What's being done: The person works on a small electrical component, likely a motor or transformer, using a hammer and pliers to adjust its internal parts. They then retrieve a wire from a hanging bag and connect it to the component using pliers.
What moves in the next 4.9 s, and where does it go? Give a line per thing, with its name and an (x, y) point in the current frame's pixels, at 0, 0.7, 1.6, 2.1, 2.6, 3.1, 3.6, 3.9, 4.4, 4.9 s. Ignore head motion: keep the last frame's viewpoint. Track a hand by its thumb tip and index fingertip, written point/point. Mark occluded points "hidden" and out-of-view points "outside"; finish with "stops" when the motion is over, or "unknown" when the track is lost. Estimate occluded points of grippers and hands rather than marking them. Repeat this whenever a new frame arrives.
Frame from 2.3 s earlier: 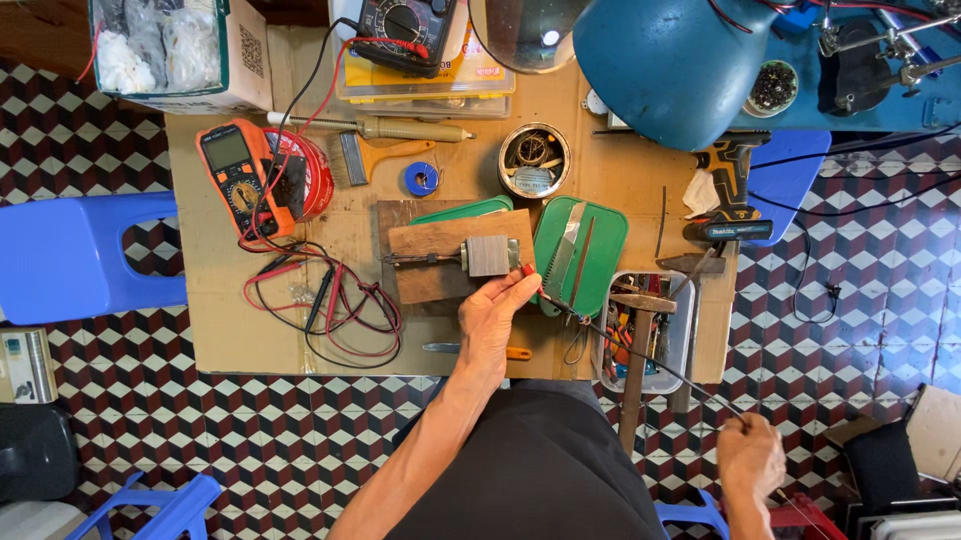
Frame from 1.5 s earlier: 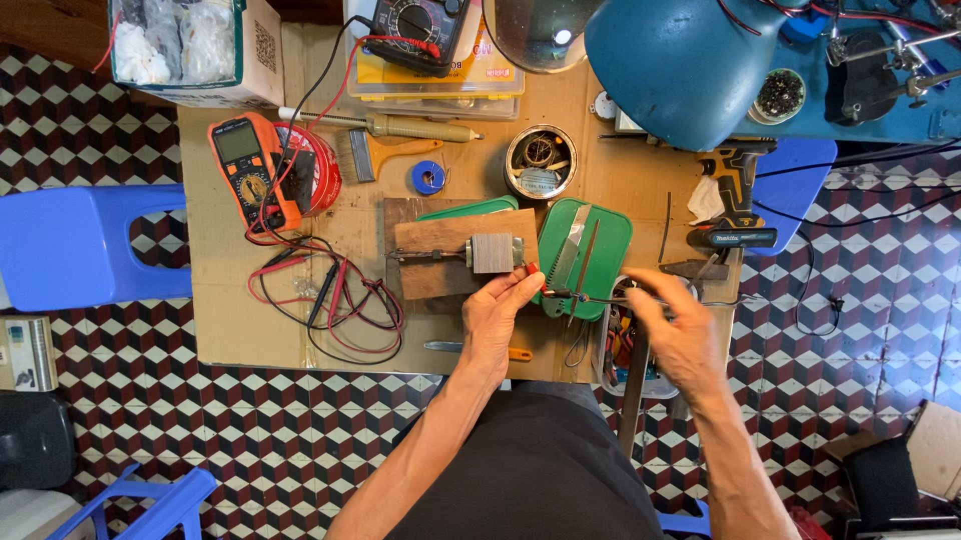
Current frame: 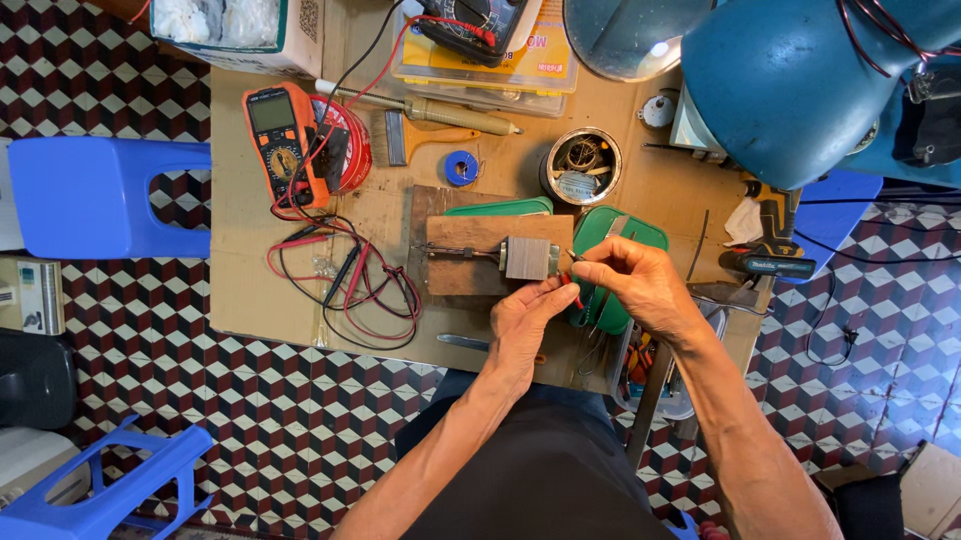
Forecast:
black power cord with plug: (721, 305) (643, 308) (636, 313) (729, 310) (726, 307) (724, 305) stops
right hand: (582, 270)/(580, 270) (599, 285)/(582, 286) (608, 299)/(600, 301) (596, 290)/(592, 283) (590, 288)/(586, 282) (588, 283)/(584, 277) (585, 283)/(584, 277) (583, 281)/(580, 276) stops

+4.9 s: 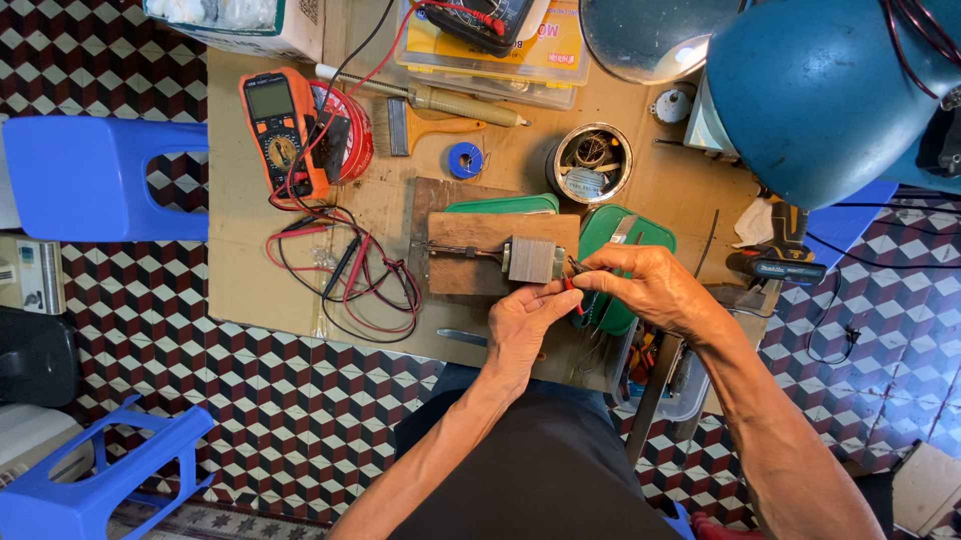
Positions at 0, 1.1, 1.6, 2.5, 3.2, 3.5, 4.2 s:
black power cord with plug: (739, 309) (737, 308) (737, 309) (722, 305) (605, 280) (612, 284) (654, 252)
right hand: (584, 281)/(580, 278) (580, 278)/(575, 278) (581, 279)/(573, 272) (605, 255)/(587, 254) (693, 280)/(674, 266) (702, 299)/(683, 285) (712, 364)/(694, 346)

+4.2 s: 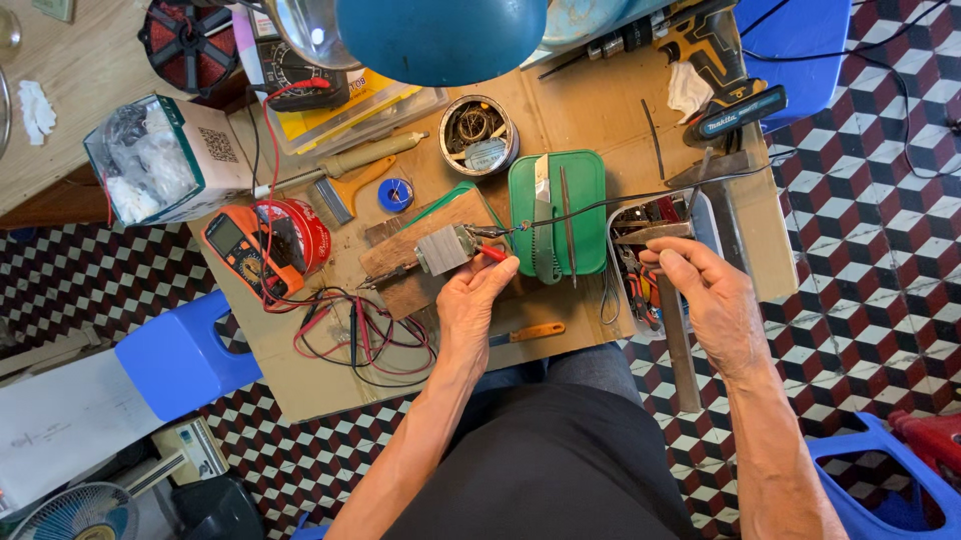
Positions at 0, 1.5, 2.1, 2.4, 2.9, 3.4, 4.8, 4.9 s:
black power cord with plug: (646, 193) (646, 193) (646, 193) (646, 193) (691, 171) (680, 194) stops
left hand: (509, 266)/(509, 254) (528, 305)/(527, 286) (720, 334)/(715, 319) (817, 261)/(809, 259) (775, 165)/(759, 173) (780, 161)/(768, 169) (759, 166)/(749, 180) (759, 166)/(746, 181)
right hand: (668, 255)/(651, 246) (692, 366)/(676, 350) (879, 396)/(847, 389) outside/(959, 372) (929, 244)/(894, 255) (784, 156)/(735, 176) unknown

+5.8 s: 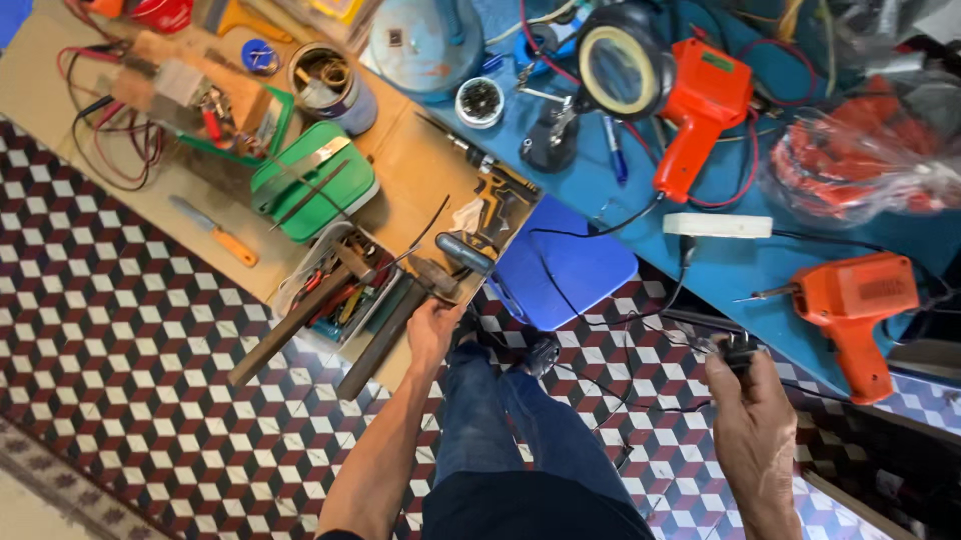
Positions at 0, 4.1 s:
black power cord with plug: (578, 375) (467, 292)

